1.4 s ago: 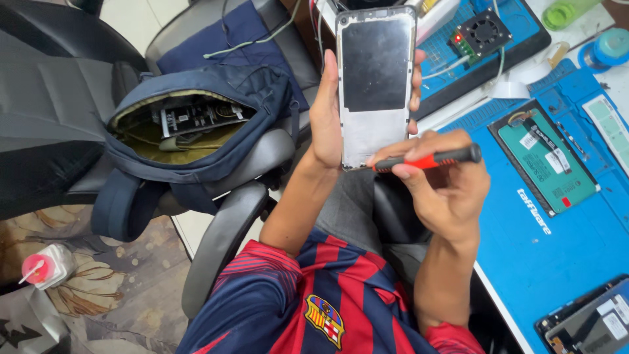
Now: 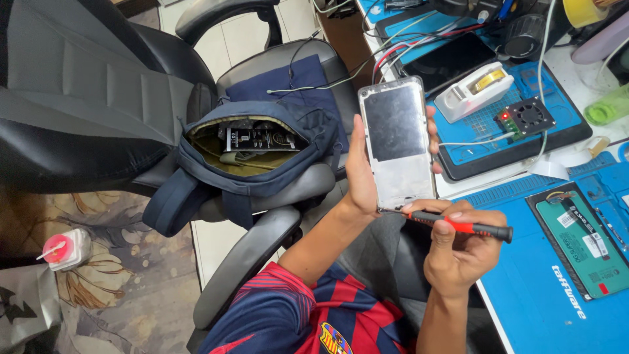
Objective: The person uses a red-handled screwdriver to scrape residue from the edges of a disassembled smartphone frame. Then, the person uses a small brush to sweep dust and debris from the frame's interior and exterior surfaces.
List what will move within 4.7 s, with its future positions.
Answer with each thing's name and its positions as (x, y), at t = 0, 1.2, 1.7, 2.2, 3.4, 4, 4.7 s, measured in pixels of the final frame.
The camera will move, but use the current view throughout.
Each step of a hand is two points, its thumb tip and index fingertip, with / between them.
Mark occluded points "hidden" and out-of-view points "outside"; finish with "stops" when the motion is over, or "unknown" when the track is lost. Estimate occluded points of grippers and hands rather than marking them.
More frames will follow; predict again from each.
smartphone frame: (397, 145) (421, 145) (437, 154) (443, 159) (540, 220) (558, 235) (565, 232)
red and black screwdriver: (452, 223) (503, 230) (490, 236) (528, 264) (618, 305) outside (604, 350)
left hand: (352, 111)/(428, 111) (380, 103)/(461, 122) (396, 108)/(479, 136) (402, 114)/(474, 142) (502, 176)/(572, 204) (518, 202)/(577, 222) (523, 175)/(617, 228)
right hand: (437, 221)/(455, 218) (497, 231)/(517, 226) (488, 239)/(509, 233) (508, 261)/(530, 258) (606, 285)/(622, 300) (621, 304)/outside (590, 324)/(605, 344)

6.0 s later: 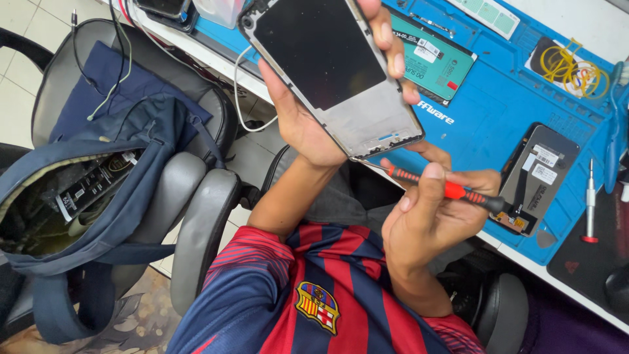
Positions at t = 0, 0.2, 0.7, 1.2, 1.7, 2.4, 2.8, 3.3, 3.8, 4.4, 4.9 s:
smartphone frame: (336, 71) (330, 70) (330, 70) (333, 70) (315, 73) (236, 104) (182, 119) (178, 139) (204, 136) (253, 116) (288, 109)
red and black screwdriver: (437, 186) (430, 187) (414, 184) (404, 179) (373, 165) (282, 169) (236, 176) (210, 187) (197, 178) (256, 163) (282, 153)
left hand: (250, 66)/(368, 19) (251, 65)/(364, 16) (248, 67)/(362, 18) (251, 69)/(365, 17) (239, 67)/(337, 16) (155, 117)/(234, 43) (118, 147)/(183, 77) (123, 167)/(169, 97) (143, 173)/(214, 90) (183, 133)/(277, 73) (221, 132)/(323, 74)
right hand: (432, 169)/(448, 176) (424, 171)/(437, 179) (418, 173)/(422, 177) (409, 174)/(401, 166) (370, 159)/(373, 152) (269, 162)/(274, 150) (230, 177)/(232, 164) (207, 187)/(207, 177) (196, 183)/(195, 163) (257, 163)/(256, 150) (272, 154)/(282, 133)

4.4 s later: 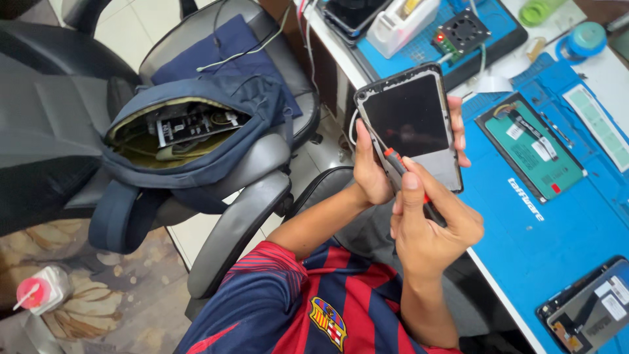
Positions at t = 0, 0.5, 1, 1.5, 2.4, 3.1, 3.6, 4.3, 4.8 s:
smartphone frame: (413, 133) (447, 142) (454, 145) (461, 154) (463, 156) (461, 158) (460, 156) (454, 154) (448, 151)
red and black screwdriver: (404, 172) (431, 174) (435, 181) (441, 185) (443, 187) (444, 189) (443, 186) (434, 184) (431, 181)
left hand: (349, 119)/(449, 109) (384, 134)/(485, 127) (392, 136)/(492, 129) (401, 141)/(503, 135) (403, 142)/(500, 140) (404, 142)/(503, 140) (403, 141)/(500, 139) (397, 138)/(491, 131) (390, 137)/(484, 128)
right hand: (409, 172)/(407, 162) (421, 171)/(441, 158) (430, 177)/(445, 165) (432, 183)/(455, 171) (431, 185)/(456, 175) (433, 188)/(455, 177) (433, 183)/(456, 172) (424, 182)/(446, 171) (420, 179)/(443, 170)

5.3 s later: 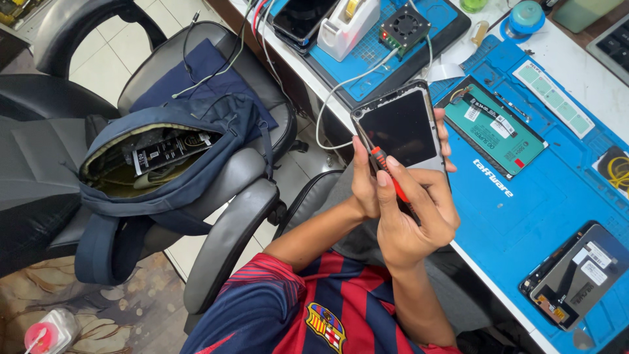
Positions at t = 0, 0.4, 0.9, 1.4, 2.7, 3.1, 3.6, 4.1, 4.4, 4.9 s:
smartphone frame: (403, 144) (398, 139) (371, 135) (354, 133) (460, 169) (499, 183) (505, 190) (499, 180) (478, 202) (477, 211)
red and black screwdriver: (389, 174) (379, 170) (346, 172) (328, 178) (544, 184) (581, 208) outside (574, 195) (544, 204) (562, 224)
left hand: (346, 138)/(435, 117) (341, 142)/(422, 113) (311, 141)/(389, 106) (290, 141)/(366, 106) (438, 135)/(507, 144) (490, 145)/(566, 160) (504, 137)/(582, 180) (497, 178)/(530, 123) (454, 210)/(488, 155) (446, 218)/(490, 161)
right hand: (379, 173)/(396, 160) (373, 168)/(387, 156) (343, 171)/(354, 156) (326, 175)/(336, 158) (532, 177)/(556, 173) (564, 200)/(593, 196) outside (478, 225)/(543, 196) (481, 242)/(521, 201) (505, 253)/(534, 225)

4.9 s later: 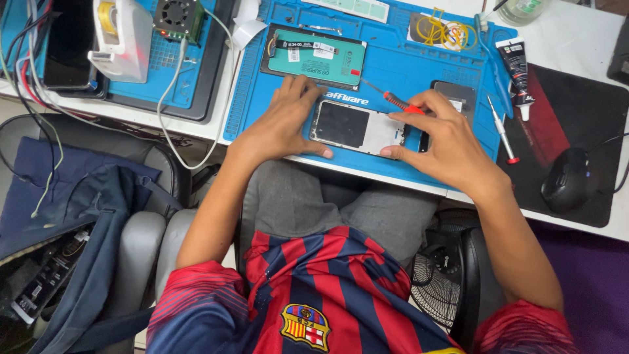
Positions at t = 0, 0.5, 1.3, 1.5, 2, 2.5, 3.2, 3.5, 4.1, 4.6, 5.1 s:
smartphone frame: (358, 129) (362, 130) (362, 130) (362, 130) (362, 130) (362, 130) (388, 101) (390, 119) (381, 103) (390, 99) (378, 64)
red and black screwdriver: (405, 105) (414, 131) outside (612, 106) (533, 118) (548, 123) stops
blue toothbrush: (493, 61) (493, 61) (493, 61) (493, 61) (493, 61) (493, 61) (493, 61) (493, 61) (493, 61) (493, 61) (512, 48)
left hand: (330, 158)/(328, 85) (365, 122)/(350, 110) (275, 78)/(262, 75) (282, 91)/(257, 87) (308, 139)/(317, 74) (309, 141)/(321, 71) (305, 33)/(384, 58) (373, 59)/(421, 80) (369, 75)/(413, 60) (375, 73)/(423, 66) (338, 39)/(404, 28)
right hand: (385, 156)/(391, 118) (419, 157)/(406, 141) (628, 111)/(621, 83) (607, 117)/(616, 86) (521, 124)/(529, 117) (365, 166)/(377, 94) (412, 139)/(456, 47) (434, 143)/(444, 48) outside (501, 88)/(508, 79) (525, 73)/(524, 56)

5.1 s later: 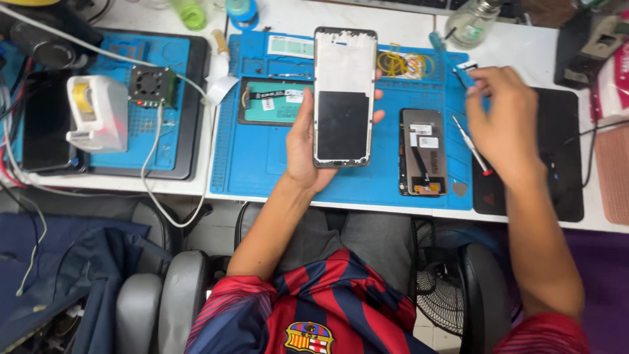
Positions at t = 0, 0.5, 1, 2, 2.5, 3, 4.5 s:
smartphone frame: (345, 96) (339, 104) (333, 112) (342, 119) (337, 136) (320, 134) (324, 130)
blue toothbrush: (457, 69) (374, 122) (361, 146) (357, 126) (383, 78) (386, 92) (411, 69)
left hand: (302, 87)/(359, 68) (298, 93)/(351, 89) (296, 94)/(349, 90) (301, 106)/(353, 108) (305, 116)/(346, 108) (290, 117)/(328, 106) (286, 111)/(330, 99)
right hand: (474, 88)/(470, 74) (396, 121)/(360, 107) (378, 148)/(344, 139) (381, 127)/(353, 117) (382, 97)/(368, 87) (388, 106)/(375, 96) (403, 90)/(396, 83)

